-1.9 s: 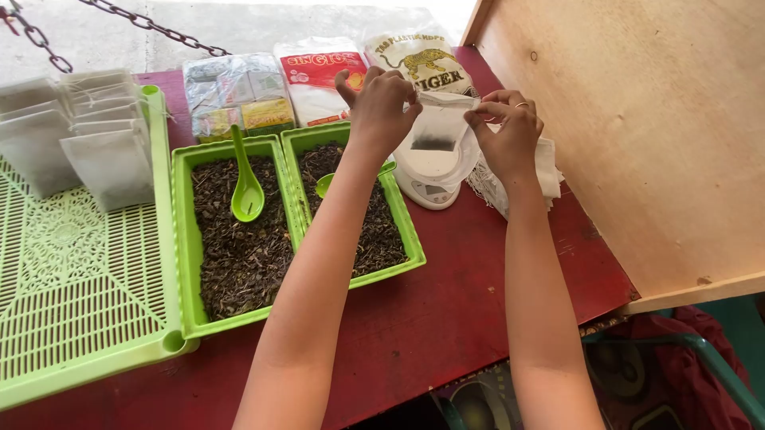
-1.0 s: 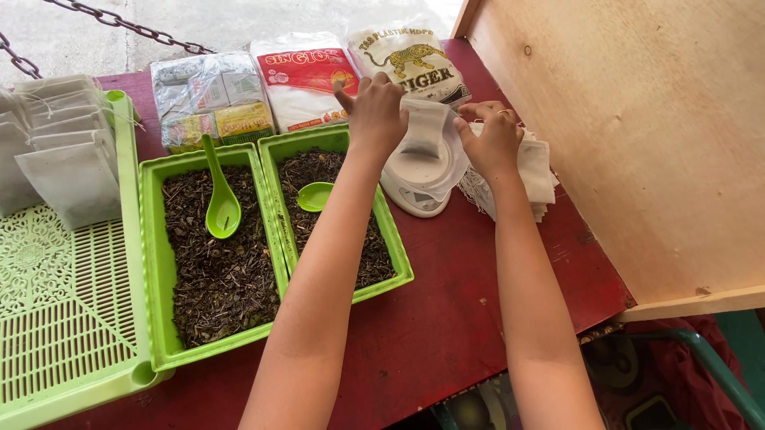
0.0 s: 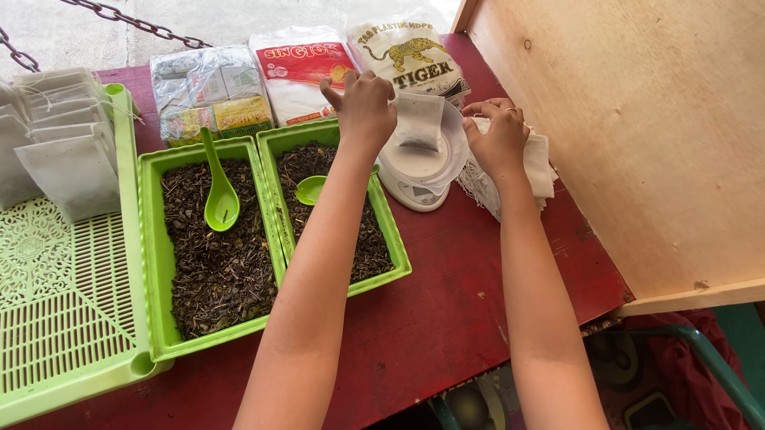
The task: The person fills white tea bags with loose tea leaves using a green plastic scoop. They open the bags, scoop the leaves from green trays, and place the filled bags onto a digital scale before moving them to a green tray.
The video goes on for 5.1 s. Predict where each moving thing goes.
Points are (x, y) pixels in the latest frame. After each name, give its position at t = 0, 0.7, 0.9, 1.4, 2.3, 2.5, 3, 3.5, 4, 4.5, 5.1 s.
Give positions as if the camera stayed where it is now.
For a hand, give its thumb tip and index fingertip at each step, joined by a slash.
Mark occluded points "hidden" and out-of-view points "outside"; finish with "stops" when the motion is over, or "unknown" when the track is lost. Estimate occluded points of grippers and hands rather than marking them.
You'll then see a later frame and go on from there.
white tea bag: (418, 122) (424, 123) (424, 122) (425, 117) (374, 91) (318, 95) (90, 162) (51, 216) (75, 200) stops
left hand: (384, 107)/(393, 103) (394, 105)/(410, 95) (392, 103)/(410, 96) (395, 94)/(404, 97) (348, 65)/(350, 66) (285, 65)/(287, 71) (38, 134)/(29, 134) outside (19, 183)/(26, 182) (22, 178)/(11, 162) (159, 142)/(161, 137)
right hand: (466, 121)/(463, 114) (436, 107)/(441, 96) (440, 104)/(444, 98) (448, 90)/(449, 88) (418, 67)/(420, 64) (361, 65)/(362, 62) (131, 116)/(131, 113) (76, 185)/(81, 180) (97, 166)/(99, 158) (108, 167)/(94, 147) (229, 138)/(227, 132)

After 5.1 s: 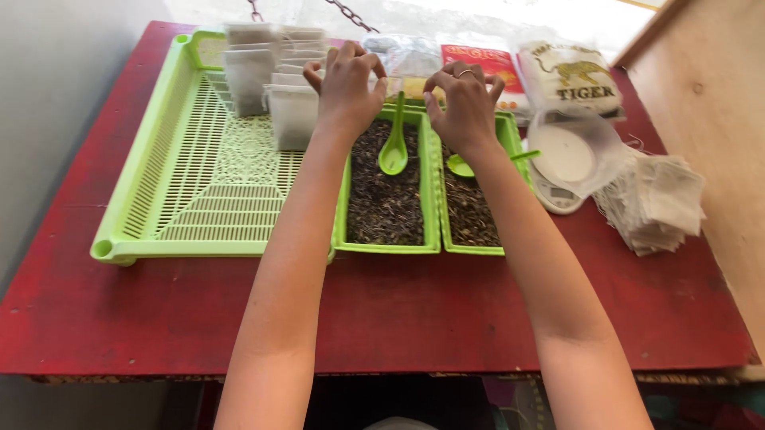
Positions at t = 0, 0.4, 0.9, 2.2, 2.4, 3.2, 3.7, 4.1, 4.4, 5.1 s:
white tea bag: (673, 197) (673, 197) (651, 192) (606, 139) (560, 118) (429, 118) (428, 133) (437, 141) (436, 150) (449, 142)
left hand: (381, 85)/(385, 81) (534, 108)/(531, 108) (651, 169)/(639, 173) (601, 121)/(607, 108) (549, 100)/(546, 97) (412, 95)/(412, 94) (421, 112)/(424, 107) (418, 126)/(419, 120) (430, 127)/(427, 128) (445, 126)/(440, 117)
right hand: (429, 95)/(428, 90) (576, 116)/(573, 112) (692, 171)/(689, 165) (648, 127)/(656, 124) (596, 101)/(603, 102) (454, 104)/(457, 101) (454, 111)/(455, 102) (456, 119)/(453, 114) (451, 129)/(445, 121) (446, 119)/(452, 115)

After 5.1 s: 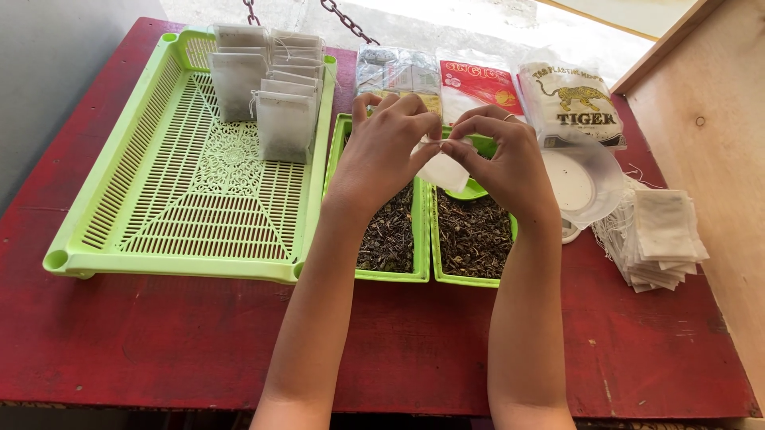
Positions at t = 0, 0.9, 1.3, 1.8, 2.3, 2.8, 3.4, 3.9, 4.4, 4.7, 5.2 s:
white tea bag: (443, 167) (447, 163) (435, 148) (438, 148) (438, 147) (439, 148) (442, 136) (438, 134) (433, 136) (436, 131) (434, 125)
left hand: (439, 152)/(434, 143) (448, 139)/(437, 130) (433, 130)/(431, 123) (437, 132)/(432, 131) (433, 131)/(429, 127) (421, 129)/(417, 127) (422, 138)/(416, 133) (413, 137)/(408, 135) (462, 160)/(442, 105) (452, 130)/(450, 118) (445, 115)/(444, 114)
right hand: (441, 146)/(447, 142) (446, 134)/(458, 141) (460, 139)/(450, 128) (458, 141)/(457, 134) (450, 144)/(460, 127) (457, 138)/(466, 130) (461, 128)/(469, 123) (465, 125)/(475, 122) (451, 135)/(462, 126) (439, 160)/(448, 132) (444, 142)/(456, 144)

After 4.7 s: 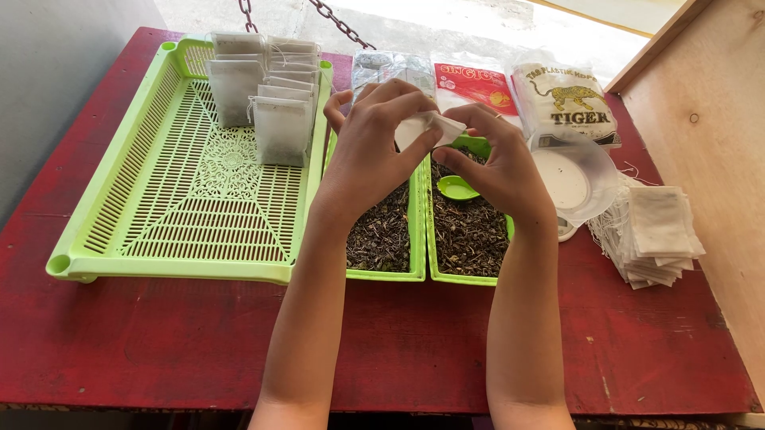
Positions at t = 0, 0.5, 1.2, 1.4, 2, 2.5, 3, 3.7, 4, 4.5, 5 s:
white tea bag: (427, 131) (424, 126) (430, 118) (429, 126) (405, 133) (407, 138) (410, 138) (410, 140) (411, 142) (413, 147) (415, 167)
green plastic scoop: (467, 189) (467, 189) (467, 189) (467, 189) (467, 189) (474, 189) (462, 171) (465, 174) (474, 175) (504, 157) (493, 144)
left hand: (441, 130)/(439, 119) (434, 115)/(433, 115) (462, 149)/(404, 36) (461, 166)/(436, 73) (403, 149)/(398, 117) (391, 151)/(400, 122) (393, 150)/(401, 124) (396, 152)/(402, 131) (396, 154)/(404, 130) (397, 156)/(404, 145) (409, 166)/(397, 182)
right hand: (430, 159)/(439, 132) (435, 142)/(447, 144) (441, 137)/(452, 148) (440, 142)/(439, 140) (483, 158)/(482, 142) (512, 186)/(516, 178) (473, 146)/(469, 144) (475, 158)/(472, 156) (489, 143)/(486, 149) (548, 119)/(534, 130) (556, 102)/(536, 117)

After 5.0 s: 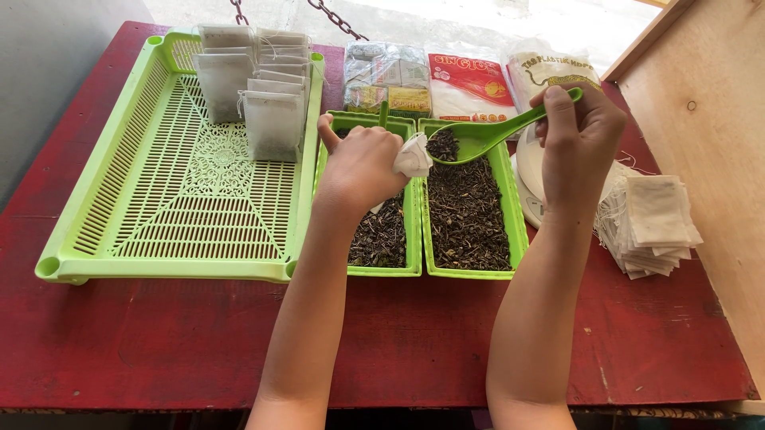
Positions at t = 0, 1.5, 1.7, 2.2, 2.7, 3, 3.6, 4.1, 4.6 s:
white tea bag: (410, 160) (405, 135) (406, 136) (412, 133) (432, 121) (436, 123) (437, 107) (448, 88) (465, 85)
green plastic scoop: (488, 134) (491, 160) (481, 177) (475, 183) stops
left hand: (404, 159)/(392, 175) (420, 150)/(388, 138) (417, 151)/(389, 137) (420, 146)/(397, 129) (442, 159)/(402, 108) (435, 172)/(418, 107) (431, 155)/(416, 142) (425, 143)/(414, 145) (436, 144)/(425, 142)
right hand: (552, 90)/(532, 107) (518, 119)/(516, 125) (504, 148)/(498, 148) (476, 138)/(479, 130) (456, 111)/(462, 109) (480, 103)/(483, 101) (436, 148)/(446, 141) (442, 142)/(445, 138) (445, 143)/(452, 137)

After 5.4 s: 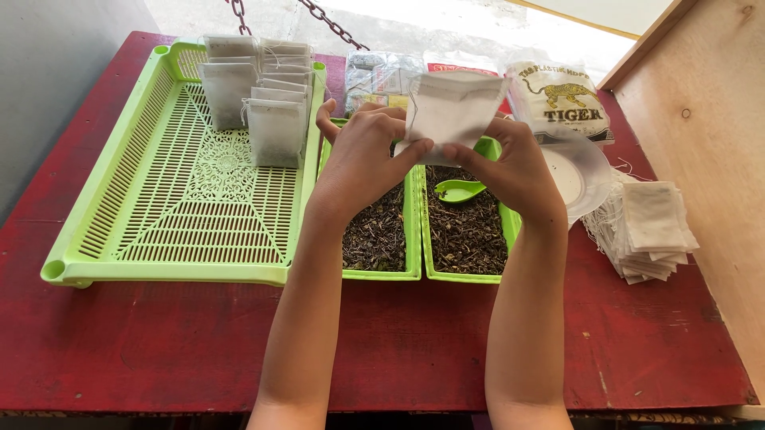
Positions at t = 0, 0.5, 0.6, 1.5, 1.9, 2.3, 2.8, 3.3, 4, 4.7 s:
white tea bag: (452, 115) (457, 113) (458, 117) (468, 114) (447, 130) (438, 149) (434, 162) (439, 163) (427, 148) (429, 157)
left hand: (428, 143)/(422, 153) (429, 148)/(418, 147) (429, 148)/(421, 147) (422, 147)/(424, 148) (431, 132)/(421, 123) (426, 133)/(427, 135) (424, 133)/(427, 129) (445, 155)/(410, 107) (420, 131)/(415, 126) (432, 141)/(429, 125)
right hand: (437, 153)/(443, 143) (443, 143)/(445, 136) (446, 140)/(446, 135) (447, 139)/(448, 131) (441, 159)/(442, 147) (454, 134)/(459, 130) (446, 140)/(449, 132) (443, 138)/(457, 141) (485, 107)/(454, 113) (440, 142)/(453, 134)

